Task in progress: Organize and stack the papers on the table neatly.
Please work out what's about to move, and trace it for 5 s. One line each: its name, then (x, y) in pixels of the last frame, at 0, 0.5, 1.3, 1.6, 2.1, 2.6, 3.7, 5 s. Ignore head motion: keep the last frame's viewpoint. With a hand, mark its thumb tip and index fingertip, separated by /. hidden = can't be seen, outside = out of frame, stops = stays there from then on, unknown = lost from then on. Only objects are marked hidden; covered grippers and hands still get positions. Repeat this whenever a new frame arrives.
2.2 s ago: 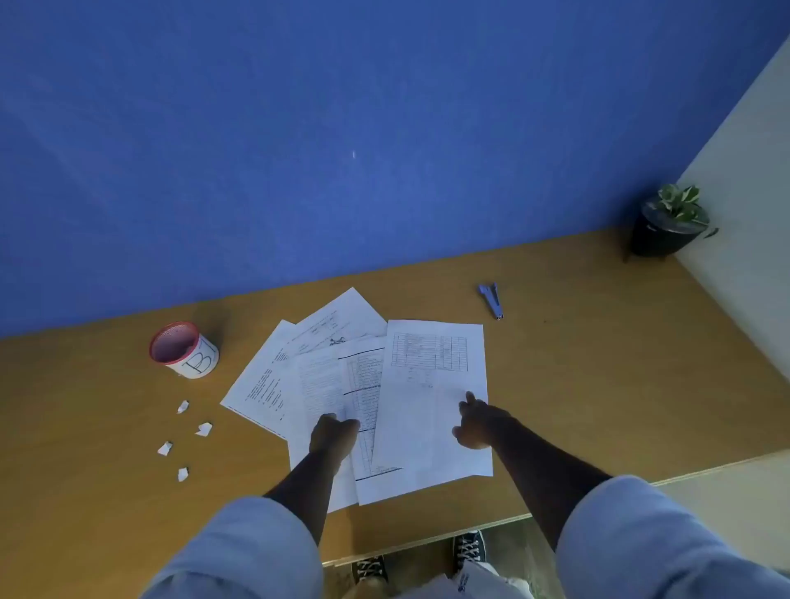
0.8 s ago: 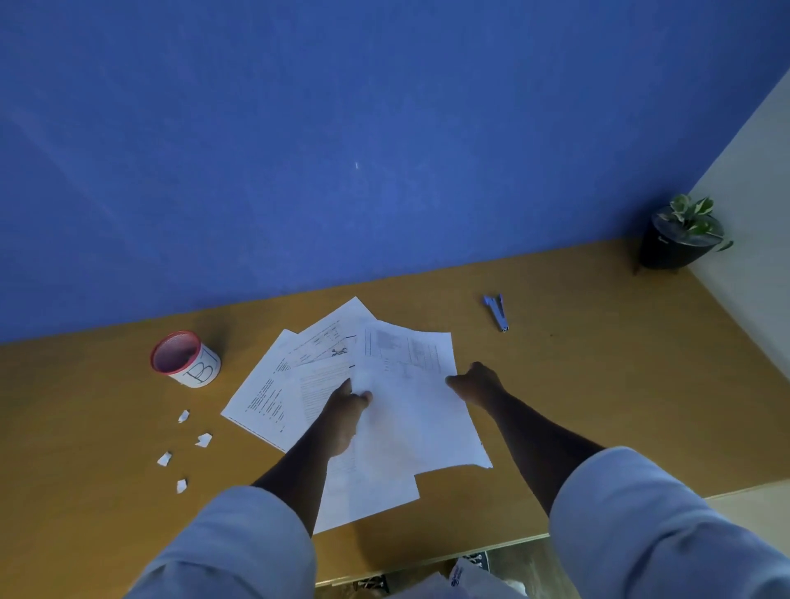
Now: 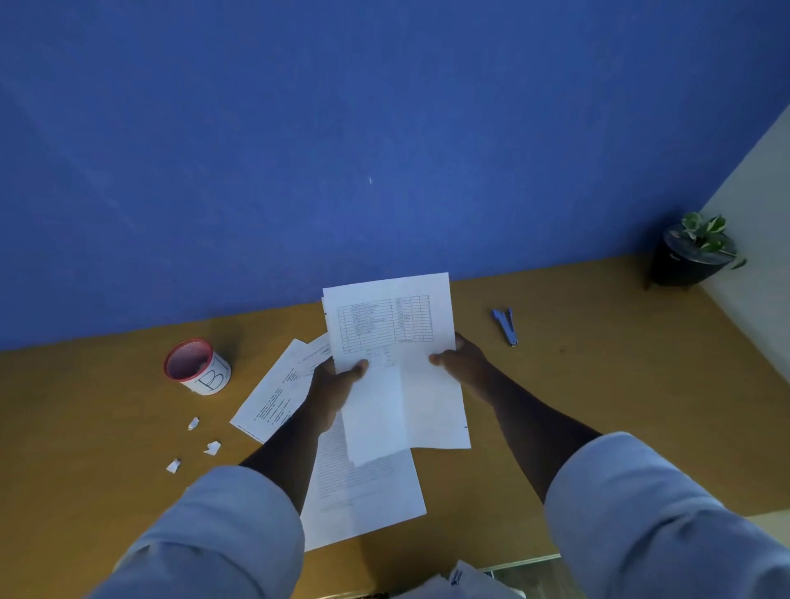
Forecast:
white paper stack with printed table on top: (397, 368) (385, 341) (381, 360) (389, 360) (408, 363) (409, 370) (408, 366) (385, 366)
white sheet with dense text: (358, 453) (358, 453) (358, 453) (358, 453) (358, 453) (352, 443) (355, 407) hidden
left hand: (367, 361)/(363, 349) (360, 345)/(347, 326) (326, 337)/(323, 336) (327, 363)/(327, 366) (342, 429)/(291, 423) (348, 444)/(283, 433) (323, 403)/(317, 404) (342, 363)/(342, 364)
right hand: (429, 357)/(431, 339) (433, 338)/(428, 315) (430, 344)/(424, 338) (440, 342)/(436, 330) (445, 345)/(441, 332) (445, 351)/(440, 338) (447, 349)/(440, 340) (424, 350)/(422, 340)

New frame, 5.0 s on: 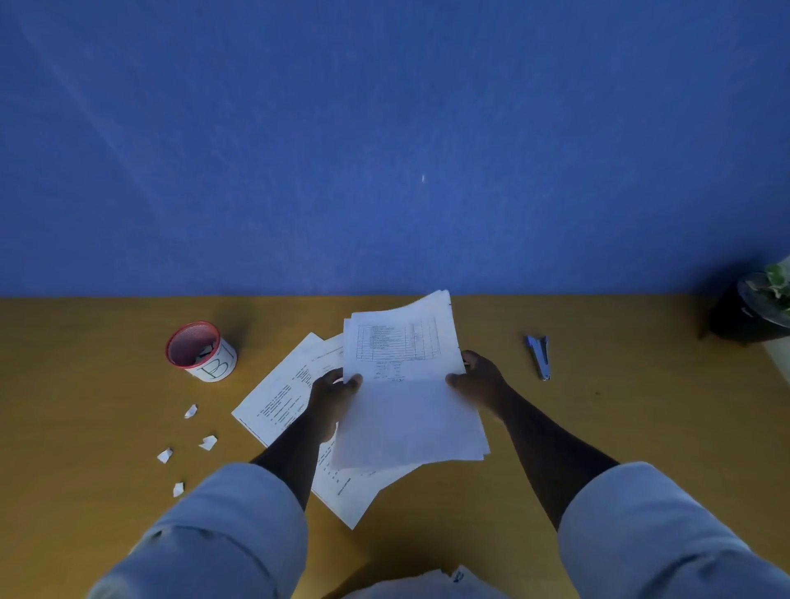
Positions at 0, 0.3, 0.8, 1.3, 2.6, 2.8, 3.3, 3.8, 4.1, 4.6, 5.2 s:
white paper stack with printed table on top: (405, 385) (432, 381) (442, 381) (438, 385) (411, 367) (409, 371) (397, 378) (397, 368) (397, 373) stops
white sheet with small pictures: (342, 384) (342, 384) (368, 352) (363, 337) (357, 308) (364, 316) hidden hidden hidden hidden hidden
white sheet with two-column text: (321, 424) (321, 424) (321, 424) (321, 424) (321, 424) (321, 424) (321, 424) (321, 424) (317, 404) (320, 408) (352, 420)
left hand: (358, 375)/(358, 374) (342, 388)/(323, 386) (373, 390)/(312, 394) (373, 384)/(304, 381) (352, 336)/(361, 333) (372, 336)/(377, 338) (357, 357)/(355, 363) (319, 392)/(279, 419) (325, 405)/(252, 433) (312, 405)/(285, 423) (309, 389)/(309, 386)
right hand: (451, 376)/(450, 364) (475, 369)/(473, 351) (482, 371)/(479, 353) (476, 375)/(474, 359) (451, 365)/(449, 351) (450, 363)/(454, 349) (441, 363)/(437, 349) (439, 355)/(434, 340) (439, 360)/(435, 346) stops

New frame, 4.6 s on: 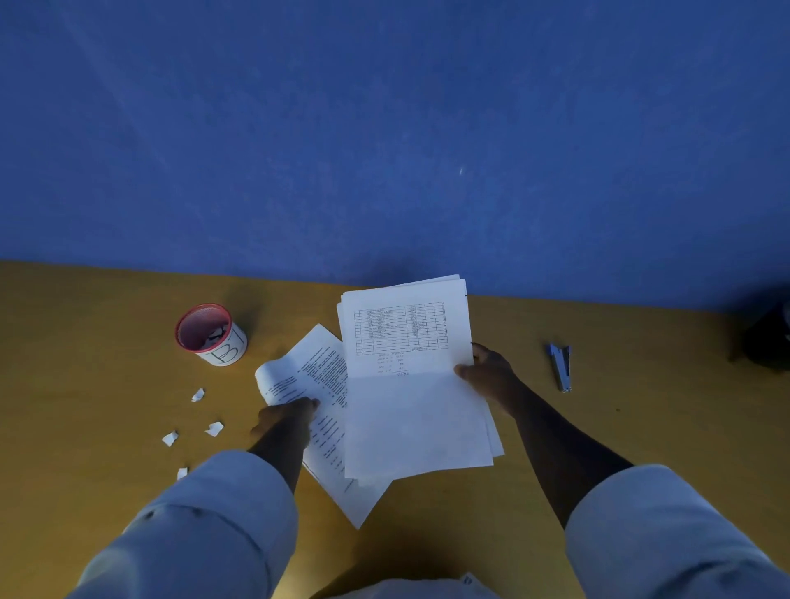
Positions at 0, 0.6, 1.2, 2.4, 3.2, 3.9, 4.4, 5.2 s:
white paper stack with printed table on top: (411, 378) (409, 380) (414, 380) (419, 334) (417, 336) (418, 339) (419, 339) (415, 361)
white sheet with two-column text: (339, 421) (372, 420) (400, 406) hidden hidden hidden hidden hidden
left hand: (321, 400)/(293, 415) (320, 384)/(320, 380) (355, 350)/(367, 343) (392, 305)/(382, 292) (391, 330)/(381, 308) (392, 335)/(383, 310) (378, 280)/(381, 283) (368, 253)/(378, 252)
right hand: (460, 366)/(456, 349) (460, 368)/(458, 350) (466, 360)/(470, 343) (457, 328)/(466, 310) (469, 346)/(468, 322) (469, 345)/(469, 325) (467, 344)/(470, 323) (464, 348)/(466, 328)

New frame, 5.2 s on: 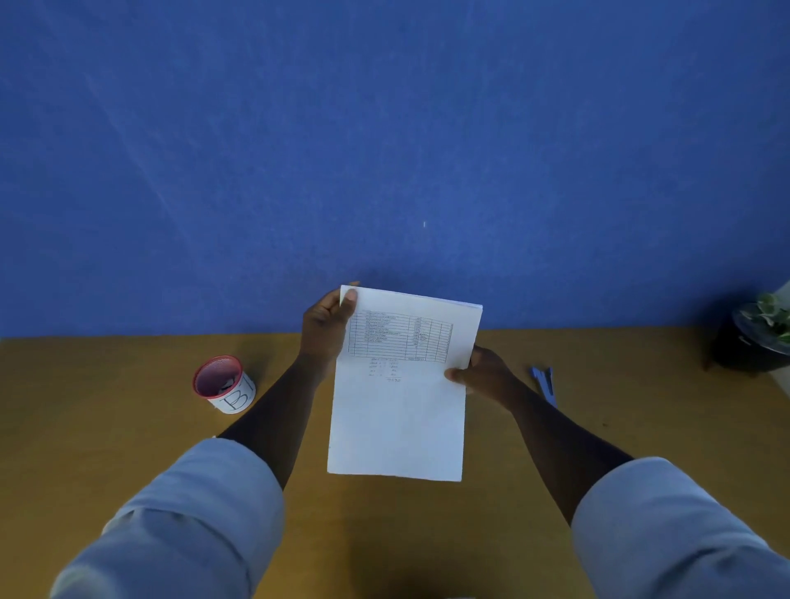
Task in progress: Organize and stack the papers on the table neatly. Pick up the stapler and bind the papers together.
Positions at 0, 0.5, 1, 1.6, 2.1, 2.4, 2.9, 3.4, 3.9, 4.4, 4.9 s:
white paper stack with printed table on top: (401, 383) (402, 386) (398, 410) (412, 442) (416, 453) (418, 456) (417, 458) (408, 461) stops
small blue stapler: (543, 385) (543, 385) (543, 385) (543, 377) (543, 379) (541, 379) (525, 364) (483, 360) (458, 376) (451, 378) (448, 377)
left hand: (352, 292)/(361, 291) (378, 321)/(382, 315) (400, 349)/(402, 345) (425, 381)/(424, 379) (432, 392)/(430, 388) (435, 395)/(431, 394) (434, 397)/(432, 394) (426, 400)/(424, 396) (425, 403)/(420, 402) (423, 403)/(416, 405) (441, 390)/(438, 384)
right hand: (445, 370)/(446, 352) (447, 384)/(450, 366) (472, 371)/(479, 381) (531, 382)/(550, 378) (532, 391)/(551, 381) (535, 388)/(548, 378) (523, 376)/(529, 362) (472, 363)/(468, 362) (443, 385)/(444, 378) (435, 386)/(441, 384) (435, 386)/(442, 385)

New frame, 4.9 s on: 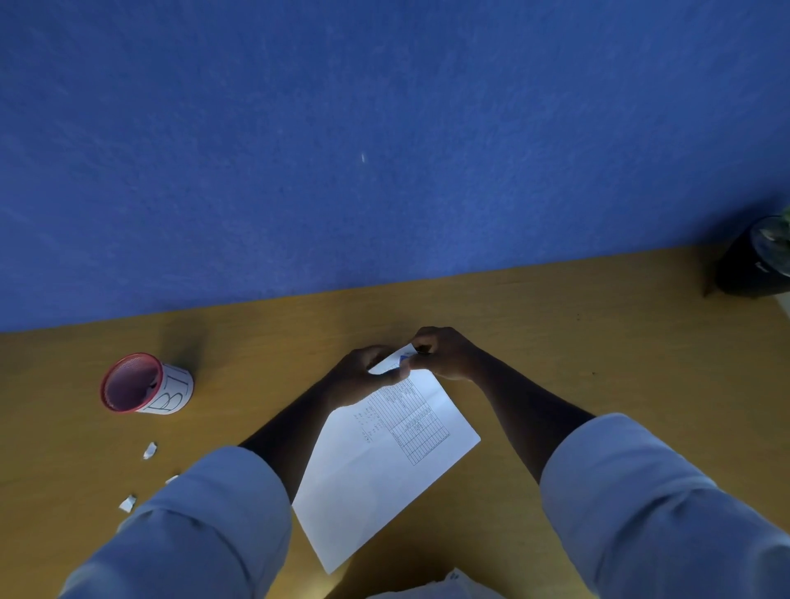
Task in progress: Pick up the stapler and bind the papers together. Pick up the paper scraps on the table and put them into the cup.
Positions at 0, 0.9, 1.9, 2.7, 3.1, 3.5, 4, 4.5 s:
white paper stack with printed table on top: (377, 453) (377, 446) (380, 458) (380, 459) (377, 463) (371, 480) (367, 477) (393, 482)
small blue stapler: (416, 356) (413, 350) (515, 332) (525, 348) (526, 355) (528, 364) stops
left hand: (408, 369)/(406, 356) (412, 358)/(413, 338) (401, 357)/(391, 368) (401, 358)/(391, 369) (395, 360)/(384, 373) (388, 375)/(380, 381) (360, 361)/(351, 374) (337, 334)/(328, 339)
right hand: (402, 362)/(410, 358) (398, 349)/(401, 347) (509, 331)/(522, 325) (520, 348)/(537, 344) (503, 334)/(524, 330) (421, 356)/(422, 346) (381, 381)/(387, 355) (324, 416)/(354, 364)

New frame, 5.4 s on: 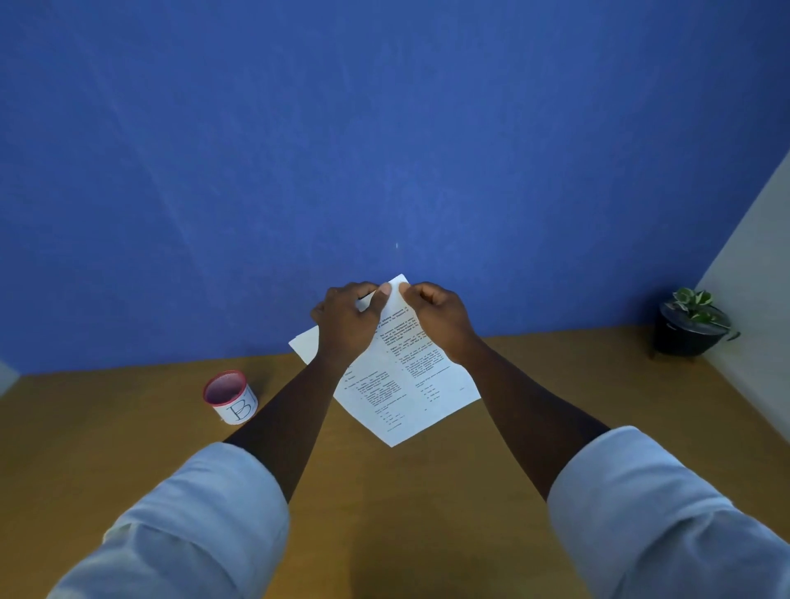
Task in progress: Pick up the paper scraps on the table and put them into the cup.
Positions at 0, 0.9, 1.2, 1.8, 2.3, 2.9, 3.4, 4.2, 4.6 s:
white paper stack with printed table on top: (390, 367) (400, 357) (421, 363) (397, 351) (408, 354) (393, 378) (402, 416) (396, 434) (396, 434)
left hand: (381, 281)/(379, 298) (391, 285)/(380, 280) (407, 307)/(385, 290) (388, 331)/(387, 319) (375, 333)/(372, 319) (358, 356)/(361, 354) (360, 403)/(361, 402) (353, 425)/(353, 422) (351, 423)/(350, 421)
right hand: (406, 282)/(400, 301) (407, 283)/(408, 295) (422, 288)/(423, 294) (420, 277)/(419, 283) (447, 329)/(452, 334) (439, 365)/(442, 366) (440, 393)/(439, 390) (439, 416)/(441, 415) (444, 415)/(442, 420)

